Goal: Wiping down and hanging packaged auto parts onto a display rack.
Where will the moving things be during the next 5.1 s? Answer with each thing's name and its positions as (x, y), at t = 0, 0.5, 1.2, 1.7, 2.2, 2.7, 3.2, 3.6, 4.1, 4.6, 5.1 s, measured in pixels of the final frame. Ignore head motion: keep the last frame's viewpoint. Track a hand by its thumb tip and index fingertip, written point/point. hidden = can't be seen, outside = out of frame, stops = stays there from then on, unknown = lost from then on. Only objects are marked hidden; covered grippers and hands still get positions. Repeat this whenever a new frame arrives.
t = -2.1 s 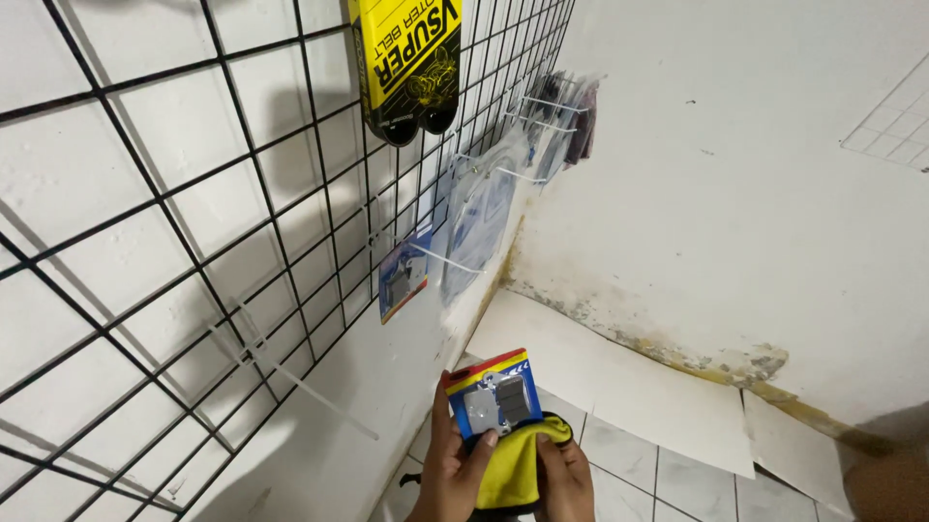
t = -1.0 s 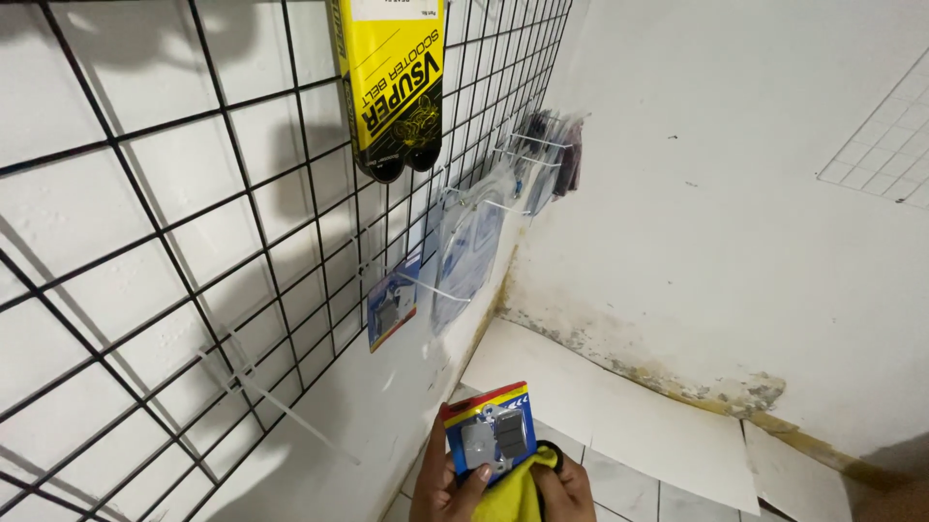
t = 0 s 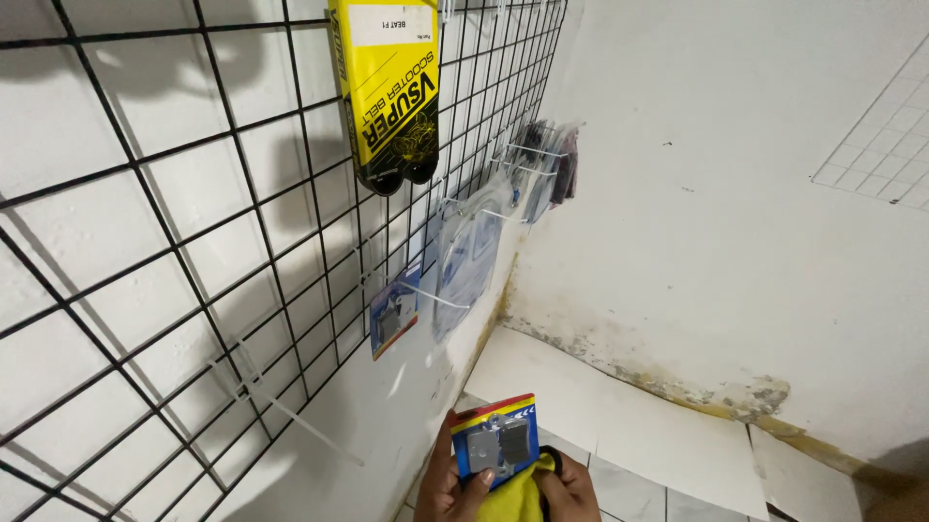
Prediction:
blue OSK brake pad pack: (495, 441) (494, 438) (502, 440) (494, 440) (481, 431) (499, 442) (512, 458) (500, 446) (515, 480) (502, 439) (509, 464)
yellow and grey cloth: (518, 494) (517, 494) (518, 503) (516, 511) (541, 483) (516, 514) (557, 481) outside (552, 512) (508, 501) (531, 521)
left hand: (486, 484)/(455, 414) (487, 482)/(456, 412) (488, 480)/(457, 412) (484, 484)/(457, 406) (476, 466)/(442, 395) (485, 478)/(456, 404) (494, 491)/(466, 416) (486, 481)/(453, 408) (498, 515)/(500, 435) (477, 456)/(477, 418) (482, 466)/(490, 424)
right hand: (540, 478)/(520, 466) (540, 477)/(522, 469) (545, 474)/(525, 456) (541, 477)/(529, 478) (581, 460)/(564, 439) (540, 473)/(531, 465) (557, 458)/(547, 455) (544, 486)/(531, 484) (570, 456)/(561, 463) (556, 443)/(542, 437) (553, 453)/(546, 457)

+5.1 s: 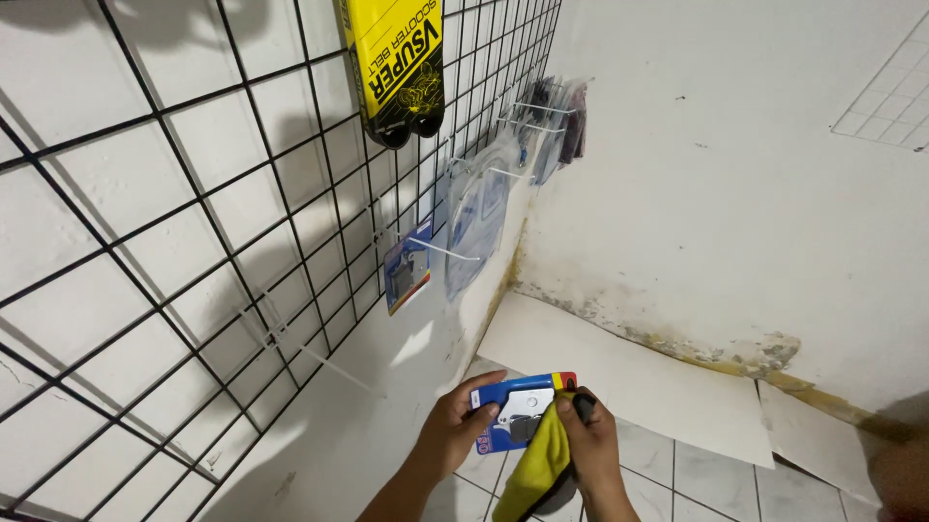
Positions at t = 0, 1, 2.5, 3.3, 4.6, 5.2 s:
blue OSK brake pad pack: (520, 412) (516, 381) (512, 387) (522, 403) (522, 389) (517, 387)
yellow and grey cloth: (541, 464) (516, 460) (509, 469) (546, 447) (513, 470) (520, 471)
left hand: (494, 412)/(501, 374) (506, 424)/(483, 384) (492, 418)/(468, 357) (505, 438)/(503, 380) (505, 436)/(490, 378) (505, 435)/(482, 377)
right hand: (562, 401)/(555, 405) (548, 418)/(537, 405) (549, 410)/(532, 398) (566, 377)/(555, 365) (527, 411)/(541, 374) (528, 416)/(537, 366)

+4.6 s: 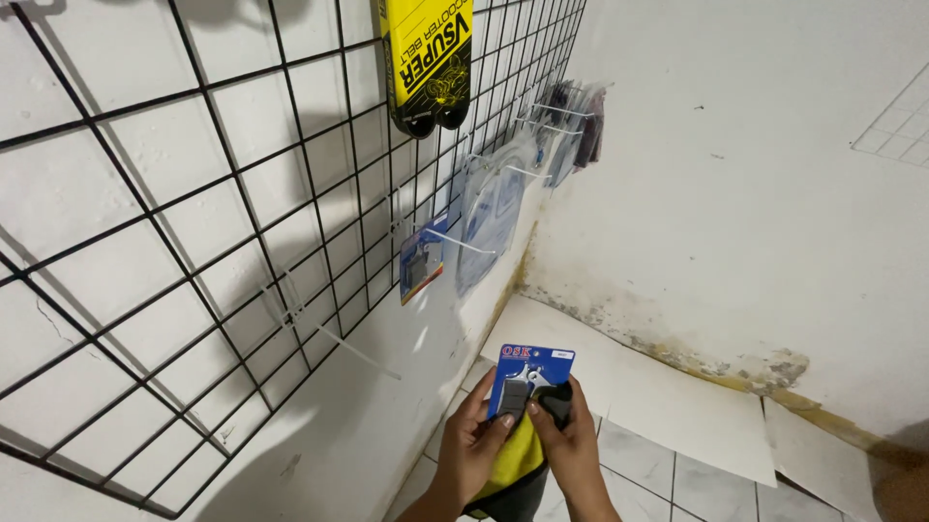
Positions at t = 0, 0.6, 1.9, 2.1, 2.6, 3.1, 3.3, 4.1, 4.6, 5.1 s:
blue OSK brake pad pack: (528, 386) (524, 383) (477, 412) (497, 385) (489, 353) (523, 343) (540, 329) (564, 205) (577, 169) (588, 146)
yellow and grey cloth: (515, 464) (522, 466) (502, 418) (505, 417) (486, 426) (497, 440) (521, 436) (552, 290) (570, 239) (580, 208)
left hand: (509, 430)/(498, 373) (509, 429)/(490, 371) (476, 434)/(486, 392) (477, 439)/(491, 399) (470, 397)/(455, 344) (489, 392)/(483, 318) (500, 373)/(500, 296) (534, 240)/(532, 182) (560, 200)/(552, 143) (580, 174)/(567, 122)
right hand: (532, 408)/(548, 372) (533, 412)/(545, 363) (492, 377)/(556, 318) (517, 356)/(546, 319) (521, 378)/(520, 358) (543, 388)/(541, 369) (555, 374)/(556, 351) (580, 242)/(581, 223) (590, 205)/(589, 188) (597, 182)/(595, 162)

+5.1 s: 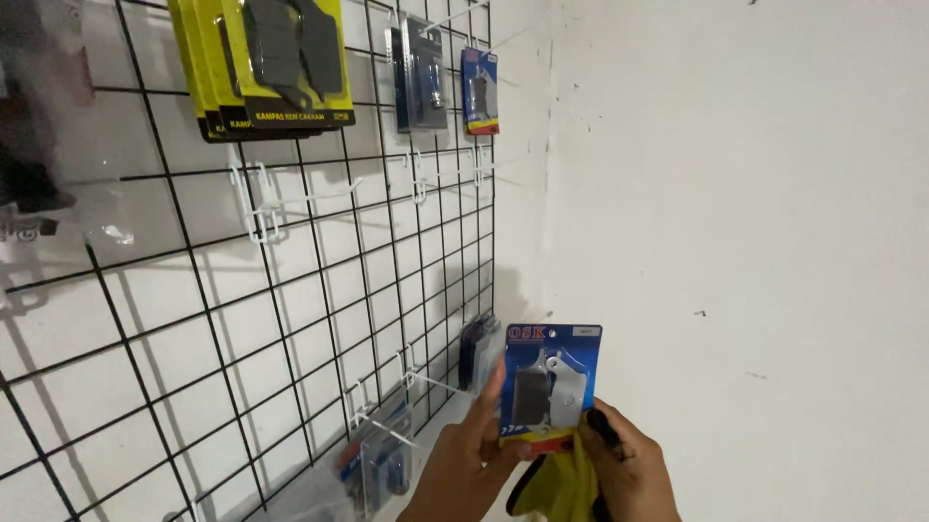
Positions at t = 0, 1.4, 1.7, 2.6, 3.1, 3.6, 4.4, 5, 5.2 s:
blue OSK brake pad pack: (550, 387) (569, 237) (562, 201) (521, 170) (523, 166) (531, 165) (532, 163) stops
yellow and grey cloth: (563, 486) (592, 335) (590, 312) (547, 286) (533, 286) (527, 289) (536, 285) stops
left hand: (530, 447)/(502, 359) (563, 279)/(540, 219) (554, 242)/(535, 184) (514, 210)/(496, 156) (517, 208)/(502, 150) (521, 207)/(514, 146) (527, 203)/(511, 144) stops
right hand: (584, 438)/(577, 402) (594, 260)/(586, 247) (584, 223)/(576, 212) (542, 190)/(532, 184) (538, 188)/(530, 182) (543, 190)/(535, 178) (546, 186)/(537, 177) stops

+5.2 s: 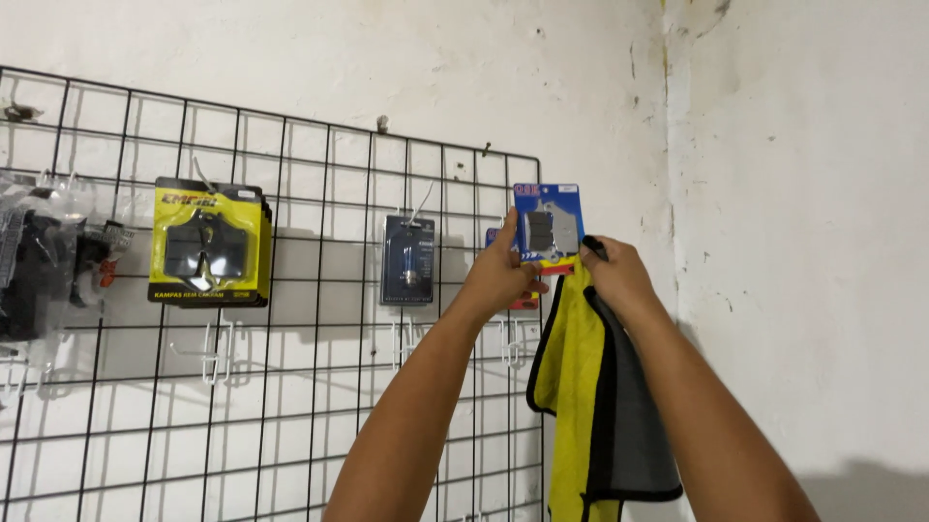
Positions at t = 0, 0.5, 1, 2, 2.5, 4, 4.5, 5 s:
blue OSK brake pad pack: (549, 228) (549, 231) (548, 236) (534, 252) (532, 263) hidden hidden hidden
yellow and grey cloth: (595, 394) (591, 384) (589, 385) (569, 388) (572, 408) hidden hidden outside
left hand: (533, 270)/(507, 210) (533, 272)/(510, 208) (532, 279)/(512, 215) (518, 295)/(504, 230) (516, 298)/(500, 248) unknown
right hand: (584, 255)/(579, 249) (585, 257)/(582, 249) (580, 264)/(576, 255) (559, 280)/(554, 270) (561, 295)/(558, 281) unknown

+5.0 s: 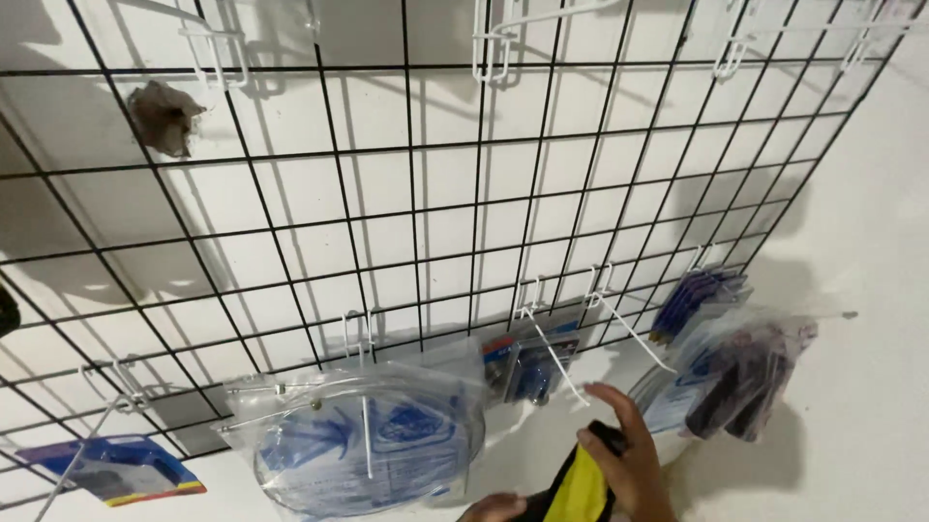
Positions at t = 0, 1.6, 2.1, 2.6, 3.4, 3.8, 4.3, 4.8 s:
yellow and grey cloth: (581, 481) outside hidden hidden outside outside outside outside
dark blue light bulb pack: (534, 370) outside outside outside outside outside outside outside
left hand: outside/(517, 505) outside outside outside outside outside outside outside
right hand: (583, 441)/(589, 398) outside unknown

